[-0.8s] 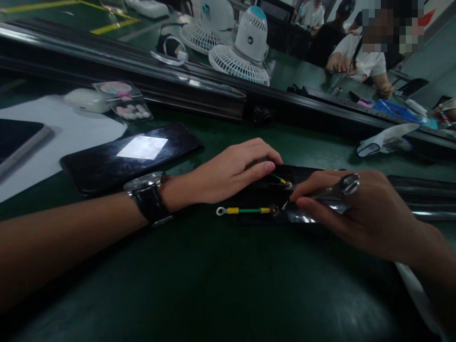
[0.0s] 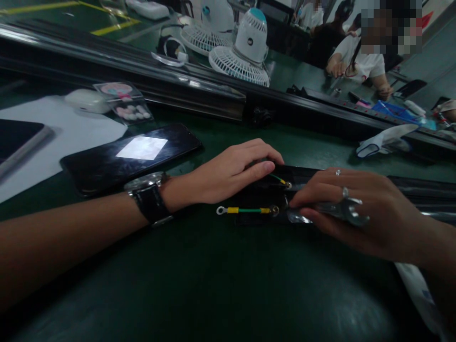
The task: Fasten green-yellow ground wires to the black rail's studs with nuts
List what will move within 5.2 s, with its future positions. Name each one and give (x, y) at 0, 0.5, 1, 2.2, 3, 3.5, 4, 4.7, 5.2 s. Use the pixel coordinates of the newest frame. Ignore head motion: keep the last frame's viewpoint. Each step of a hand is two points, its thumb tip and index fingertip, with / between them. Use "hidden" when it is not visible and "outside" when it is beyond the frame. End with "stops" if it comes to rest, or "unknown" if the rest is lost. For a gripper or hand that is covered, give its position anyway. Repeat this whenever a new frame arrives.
silver open-end wrench: (329, 208) (309, 203) (327, 196) (314, 196) (324, 196) (316, 214) (323, 209) (332, 199) (310, 201)
right hand: (307, 221)/(296, 217) (287, 212)/(285, 214) (298, 209)/(295, 206) (293, 206)/(292, 211) (297, 204)/(298, 204) (295, 220)/(291, 221) (294, 221)/(294, 219) (303, 210)/(302, 208) (281, 206)/(289, 215)

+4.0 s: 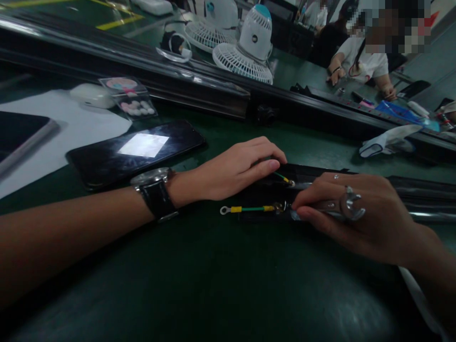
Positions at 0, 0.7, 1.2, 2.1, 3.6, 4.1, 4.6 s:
silver open-end wrench: (328, 206) (337, 197) (314, 198) (318, 197) (317, 199) (340, 197) (319, 198)
right hand: (299, 218)/(299, 216) (308, 207)/(307, 206) (286, 203)/(293, 212) (290, 202)/(295, 211) (288, 203)/(297, 211) (304, 198)/(309, 205) (287, 199)/(300, 211)

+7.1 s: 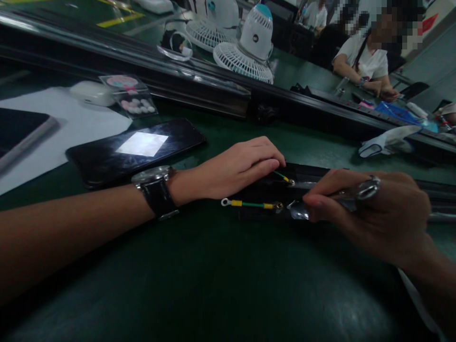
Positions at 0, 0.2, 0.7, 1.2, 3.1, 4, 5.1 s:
silver open-end wrench: (338, 197) (330, 197) (329, 221) (337, 209) (388, 168) (331, 194) (352, 153)
left hand: (280, 167)/(287, 170) (280, 166)/(287, 171) (280, 167)/(286, 171) (281, 166)/(287, 172) (278, 160)/(288, 163) (283, 186)/(285, 186) (274, 181)/(281, 186)
right hand: (305, 198)/(315, 209) (295, 199)/(304, 210) (303, 221)/(312, 227) (302, 212)/(309, 217) (360, 172)/(352, 186) (322, 199)/(313, 210) (339, 149)/(333, 171)

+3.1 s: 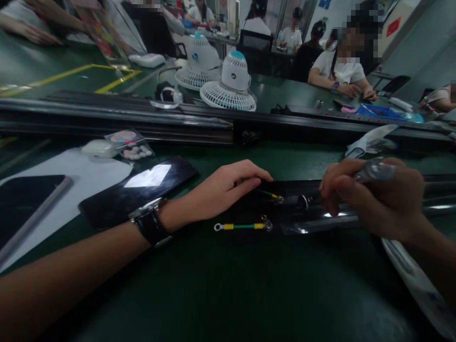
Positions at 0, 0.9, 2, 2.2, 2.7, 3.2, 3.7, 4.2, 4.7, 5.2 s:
silver open-end wrench: (351, 182) (312, 209) (324, 170) (307, 175) (294, 181) (300, 182) (299, 184) (300, 183) (293, 180) (293, 180)
left hand: (262, 183)/(273, 184) (276, 204)/(277, 203) (261, 203)/(269, 207) (255, 211)/(269, 214) (253, 215)/(258, 216) (255, 226)/(266, 226) (262, 226)/(268, 225) (262, 229)/(268, 228) (249, 221)/(260, 226) (255, 224)/(260, 229)
right hand: (328, 188)/(326, 202) (301, 217)/(300, 227) (310, 169)/(312, 187) (294, 177)/(297, 190) (285, 182)/(286, 190) (289, 185)/(289, 193) (289, 186)/(287, 193) (290, 185)/(289, 194) (284, 183)/(283, 189) (284, 182)/(281, 188)

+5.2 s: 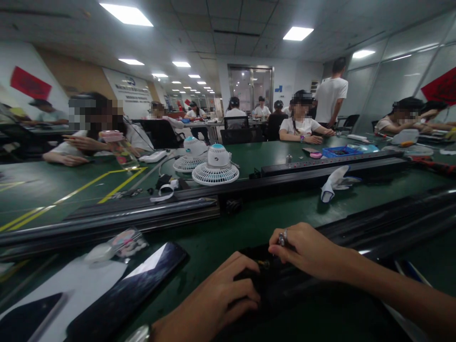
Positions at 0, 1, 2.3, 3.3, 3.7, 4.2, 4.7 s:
silver open-end wrench: (279, 244) (281, 246) (279, 243) (274, 249) (270, 252) (283, 249) (281, 253)
left hand: (253, 307)/(259, 313) (258, 312)/(262, 312) (261, 320)/(265, 307) (261, 315)/(261, 305) stops
right hand: (271, 249)/(272, 255) (273, 247)/(276, 257) (268, 251)/(271, 257) (265, 257)/(270, 263) (263, 257)/(269, 264) (275, 257)/(274, 265) (270, 262)/(271, 267)

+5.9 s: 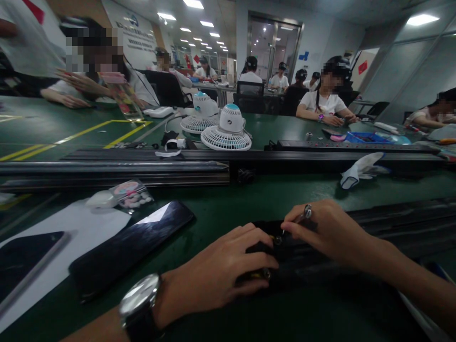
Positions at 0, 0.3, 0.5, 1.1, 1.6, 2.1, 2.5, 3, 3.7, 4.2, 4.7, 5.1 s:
silver open-end wrench: (299, 219) (290, 220) (288, 222) (294, 219) (295, 228) (295, 223) (291, 221) (285, 222) (284, 219) (300, 218) (295, 224) (301, 228)
left hand: (266, 286)/(279, 272) (269, 285)/(273, 274) (268, 284)/(271, 276) (270, 284)/(272, 270) (261, 280)/(281, 278) (272, 285)/(271, 275) (271, 284)/(271, 276) (273, 284)/(271, 276) (274, 285)/(271, 276) (266, 283)/(277, 283) (273, 286)/(273, 278) (265, 282)/(277, 283)
right hand: (285, 224)/(285, 233) (276, 228)/(286, 239) (275, 230)/(284, 239) (281, 224)/(284, 234) (284, 233)/(282, 240) (280, 231)/(283, 238) (277, 230)/(284, 238) (273, 231)/(286, 241) (272, 228)/(287, 237) (286, 226)/(287, 235) (283, 232)/(285, 240) (289, 235)/(287, 242)

